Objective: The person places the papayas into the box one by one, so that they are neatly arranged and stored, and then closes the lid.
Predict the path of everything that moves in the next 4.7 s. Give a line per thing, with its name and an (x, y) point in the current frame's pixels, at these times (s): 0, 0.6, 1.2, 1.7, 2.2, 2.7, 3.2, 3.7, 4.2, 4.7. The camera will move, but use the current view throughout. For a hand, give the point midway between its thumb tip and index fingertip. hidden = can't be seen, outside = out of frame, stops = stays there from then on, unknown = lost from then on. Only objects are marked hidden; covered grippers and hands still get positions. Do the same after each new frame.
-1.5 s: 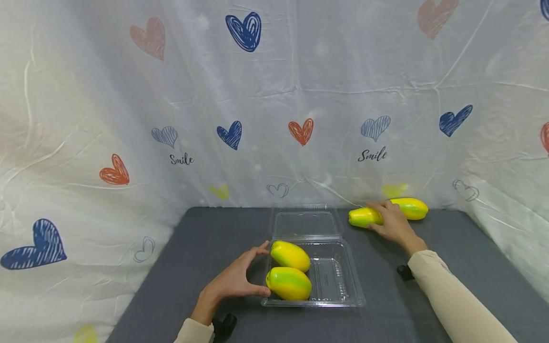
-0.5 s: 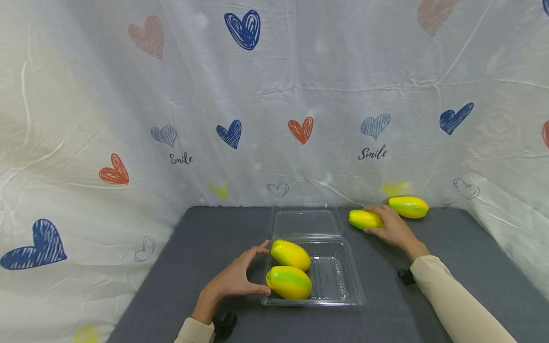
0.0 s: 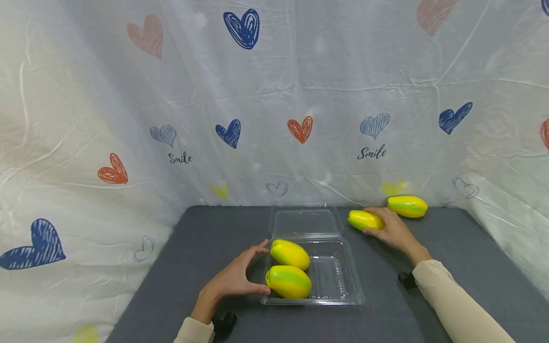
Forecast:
yellow-green papaya: (365, 221) (366, 222) (363, 224) (362, 225) (358, 226) (355, 228) (345, 233) (337, 242) (329, 249) (325, 252)
right hand: (363, 221) (363, 221) (360, 222) (361, 224) (358, 226) (354, 226) (347, 231) (338, 241) (330, 248) (325, 251)

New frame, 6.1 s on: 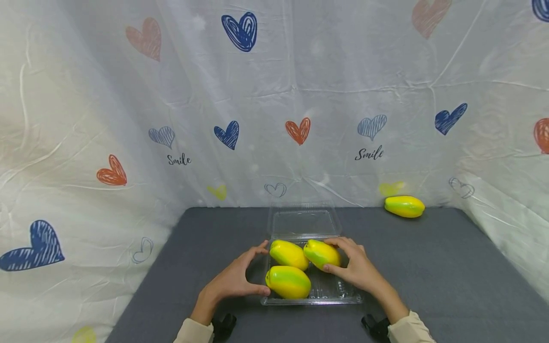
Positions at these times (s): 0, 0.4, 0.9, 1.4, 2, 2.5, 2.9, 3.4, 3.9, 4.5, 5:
right hand: (320, 256) (320, 255) (321, 253) (326, 248) (337, 241) (346, 239) (357, 236) (372, 233) (382, 232) (390, 227) (396, 223)

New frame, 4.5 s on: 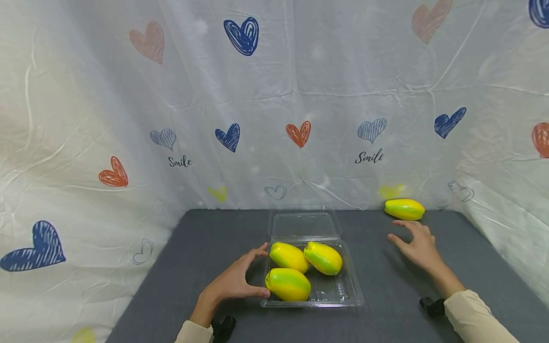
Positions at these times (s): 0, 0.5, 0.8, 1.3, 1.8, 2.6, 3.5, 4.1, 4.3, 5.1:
right hand: (390, 230) (395, 225) (398, 223) (403, 219) (409, 213) (406, 209) (409, 214) (409, 213) (408, 213) (403, 213)

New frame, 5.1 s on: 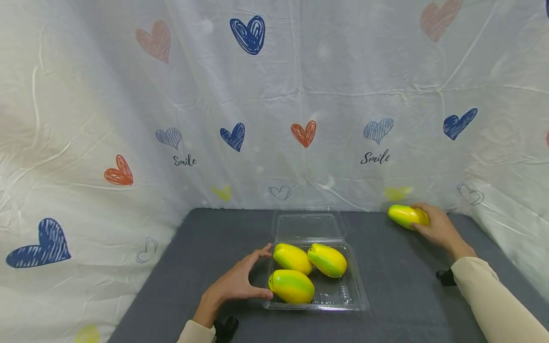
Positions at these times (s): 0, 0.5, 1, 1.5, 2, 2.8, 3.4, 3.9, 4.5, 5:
yellow-green papaya: (408, 217) (400, 218) (393, 219) (384, 224) (371, 229) (358, 243) (349, 256) (336, 276) (332, 283) (331, 285)
right hand: (410, 216) (401, 216) (395, 218) (386, 222) (376, 229) (364, 243) (355, 256) (341, 275) (335, 283) (335, 285)

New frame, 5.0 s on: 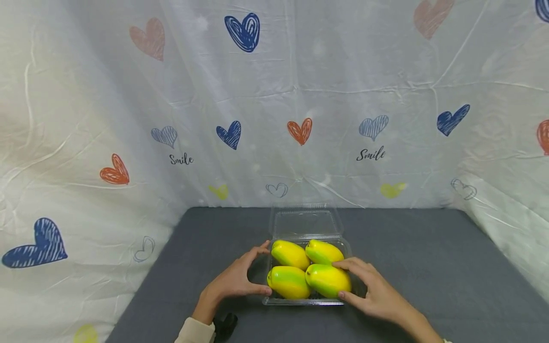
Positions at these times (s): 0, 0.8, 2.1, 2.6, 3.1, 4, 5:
right hand: (332, 280) (344, 262) (339, 221) (333, 221) (335, 217) (338, 214) (344, 221)

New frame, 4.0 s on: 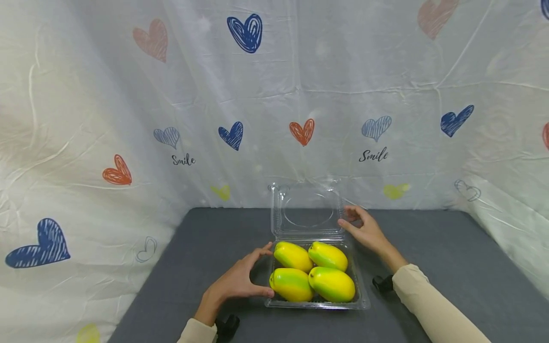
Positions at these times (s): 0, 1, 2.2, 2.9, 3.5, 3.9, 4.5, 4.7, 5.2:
left hand: (272, 273) (273, 272) (270, 266) (272, 266) (264, 257) (268, 264) (268, 267) (269, 266) (268, 262)
right hand: (340, 215) (347, 223) (355, 251) (357, 258) (357, 258) (357, 263) (356, 270) stops

